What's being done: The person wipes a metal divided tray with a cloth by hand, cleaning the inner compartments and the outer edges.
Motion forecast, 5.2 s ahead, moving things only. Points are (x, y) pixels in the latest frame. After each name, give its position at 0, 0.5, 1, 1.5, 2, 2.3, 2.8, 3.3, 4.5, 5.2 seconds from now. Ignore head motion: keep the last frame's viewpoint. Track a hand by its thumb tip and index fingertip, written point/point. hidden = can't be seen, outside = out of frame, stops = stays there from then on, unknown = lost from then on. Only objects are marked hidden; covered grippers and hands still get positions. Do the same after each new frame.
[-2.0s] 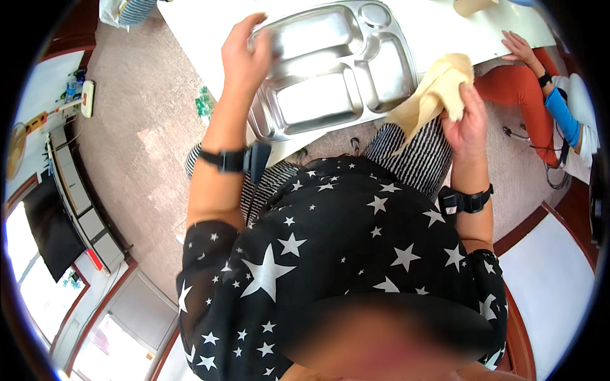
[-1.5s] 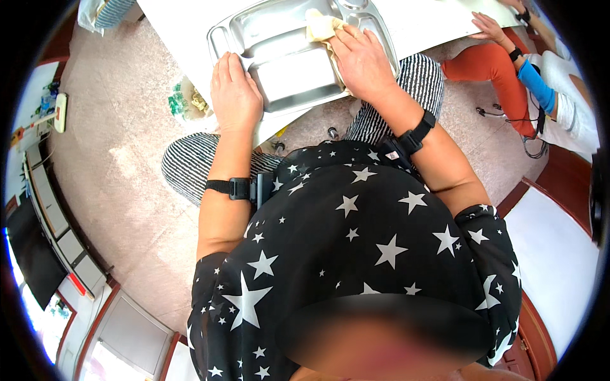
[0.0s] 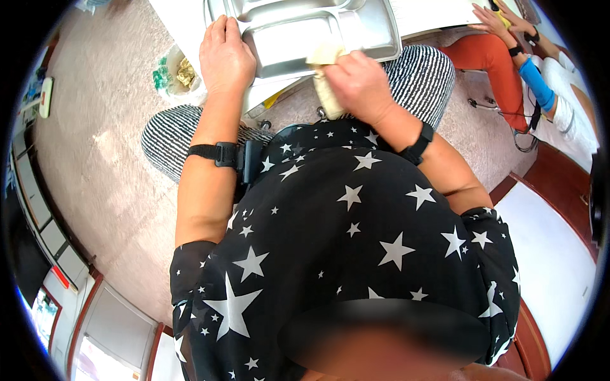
pale yellow wiping cloth: (326, 69) (279, 72) (357, 57) (371, 79) (401, 47) (396, 34) (399, 40) (397, 61) (353, 2) outside
left hand: (242, 37)/(233, 19) (238, 37)/(234, 19) (242, 41)/(235, 21) (246, 39)/(237, 22) (238, 48)/(236, 24) (238, 48)/(236, 25) (240, 49)/(237, 27) (235, 51)/(234, 28) (242, 52)/(238, 29) (247, 54)/(245, 28)
right hand: (333, 79)/(335, 75) (288, 87)/(289, 83) (358, 56)/(360, 53) (375, 78)/(373, 71) (401, 30)/(399, 25) (395, 18)/(392, 13) (399, 24)/(398, 20) (404, 42)/(399, 37) outside outside

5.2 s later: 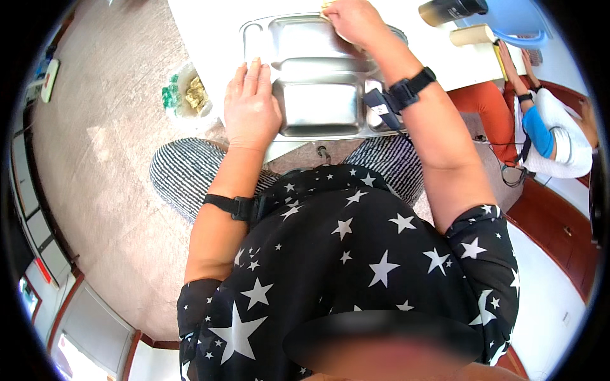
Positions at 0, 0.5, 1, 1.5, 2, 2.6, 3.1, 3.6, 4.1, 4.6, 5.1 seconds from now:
pale yellow wiping cloth: (327, 11) (258, 11) (311, 60) (316, 113) (310, 143) (312, 160) (258, 151) (245, 139) (250, 138) (251, 137) (227, 95)
left hand: (264, 94)/(266, 66) (266, 90)/(263, 64) (266, 84)/(255, 67) (305, 104)/(295, 80) (283, 135)/(279, 110) (301, 151)/(308, 127) (243, 147)/(242, 135) (229, 138)/(223, 128) (235, 134)/(230, 124) (234, 135)/(229, 125) (223, 82)/(213, 80)
right hand: (326, 16)/(326, 19) (273, 39)/(267, 30) (314, 52)/(306, 41) (332, 94)/(313, 89) (329, 119)/(323, 126) (321, 153)/(304, 147) (372, 62)/(383, 45) (356, 70)/(372, 45) (357, 72)/(372, 47) (363, 70)/(375, 45) (362, 71)/(375, 44)

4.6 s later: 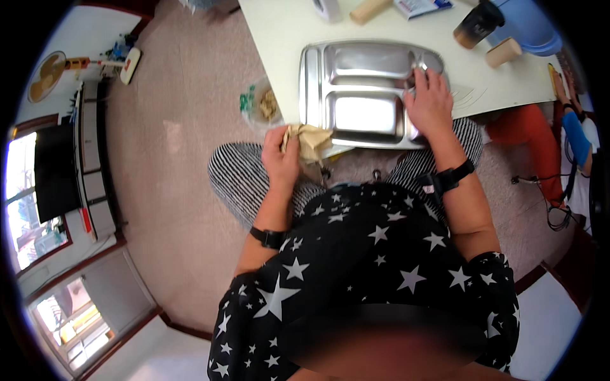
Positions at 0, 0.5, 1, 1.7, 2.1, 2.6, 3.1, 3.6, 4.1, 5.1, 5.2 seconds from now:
pale yellow wiping cloth: (309, 141) (294, 105) (305, 72) (317, 69) (310, 87) (325, 123) (325, 120) (319, 116) (301, 140) (336, 155) (343, 156)
left hand: (294, 136)/(292, 128) (291, 94)/(283, 91) (299, 63)/(292, 61) (316, 60)/(306, 59) (307, 86)/(306, 77) (319, 129)/(325, 112) (314, 120)/(324, 111) (307, 116)/(318, 104) (296, 143)/(304, 132) (326, 158)/(336, 146) (328, 154)/(338, 142)

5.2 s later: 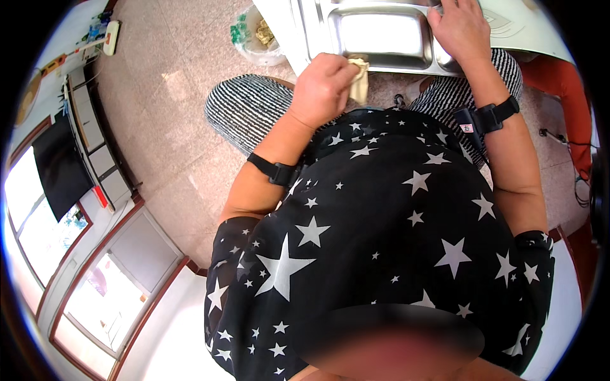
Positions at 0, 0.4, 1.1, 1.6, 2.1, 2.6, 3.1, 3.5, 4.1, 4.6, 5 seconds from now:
pale yellow wiping cloth: (358, 80) (333, 73) (340, 74) (339, 65) (319, 55) (318, 55) outside outside (311, 8) (317, 2) outside
left hand: (339, 78)/(351, 64) (319, 78)/(328, 66) (328, 78)/(333, 64) (323, 72)/(331, 59) (304, 59)/(305, 51) (307, 65)/(304, 45) outside outside (301, 20)/(300, 4) (313, 17)/outside (289, 7)/outside

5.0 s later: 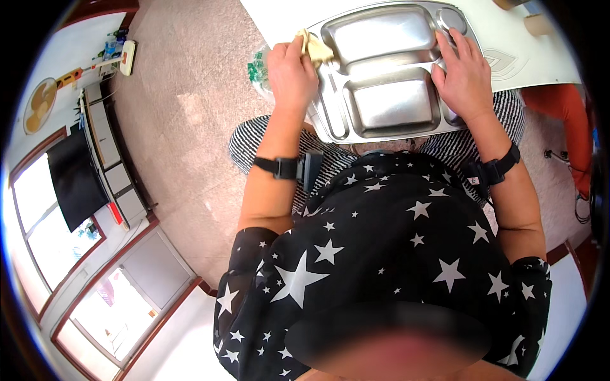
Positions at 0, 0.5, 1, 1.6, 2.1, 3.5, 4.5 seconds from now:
pale yellow wiping cloth: (315, 48) (326, 36) (339, 22) (362, 4) (328, 15) (332, 99) (427, 126)
metal divided tray: (389, 70) (392, 69) (393, 67) (391, 63) (393, 61) (389, 54) (385, 64)
left hand: (307, 57)/(307, 43) (313, 43)/(314, 33) (323, 29)/(334, 14) (368, 14)/(360, 8) (327, 21)/(327, 14) (328, 112)/(334, 94) (404, 134)/(427, 124)
right hand: (440, 64)/(440, 34) (440, 63)/(440, 33) (441, 63)/(441, 33) (439, 62)/(442, 32) (438, 60)/(440, 30) (439, 51)/(440, 24) (437, 55)/(441, 28)

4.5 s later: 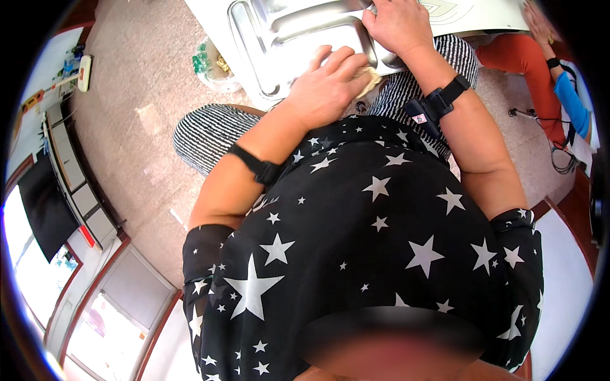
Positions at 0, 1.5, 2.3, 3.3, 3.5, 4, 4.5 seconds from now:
pale yellow wiping cloth: (370, 80) (373, 10) (390, 61) (403, 63) (443, 52) outside outside
metal divided tray: (319, 29) (330, 25) stops
left hand: (347, 92)/(369, 77) (276, 38)/(264, 14) (265, 36)/(257, 16) (267, 40)/(261, 20) (266, 42)/(261, 22) (266, 46)/(262, 22) (269, 47)/(265, 23)
right hand: (372, 11)/outside (392, 25)/(387, 10) (397, 76)/(396, 69) (410, 80)/(406, 70) (438, 70)/(437, 60) outside outside

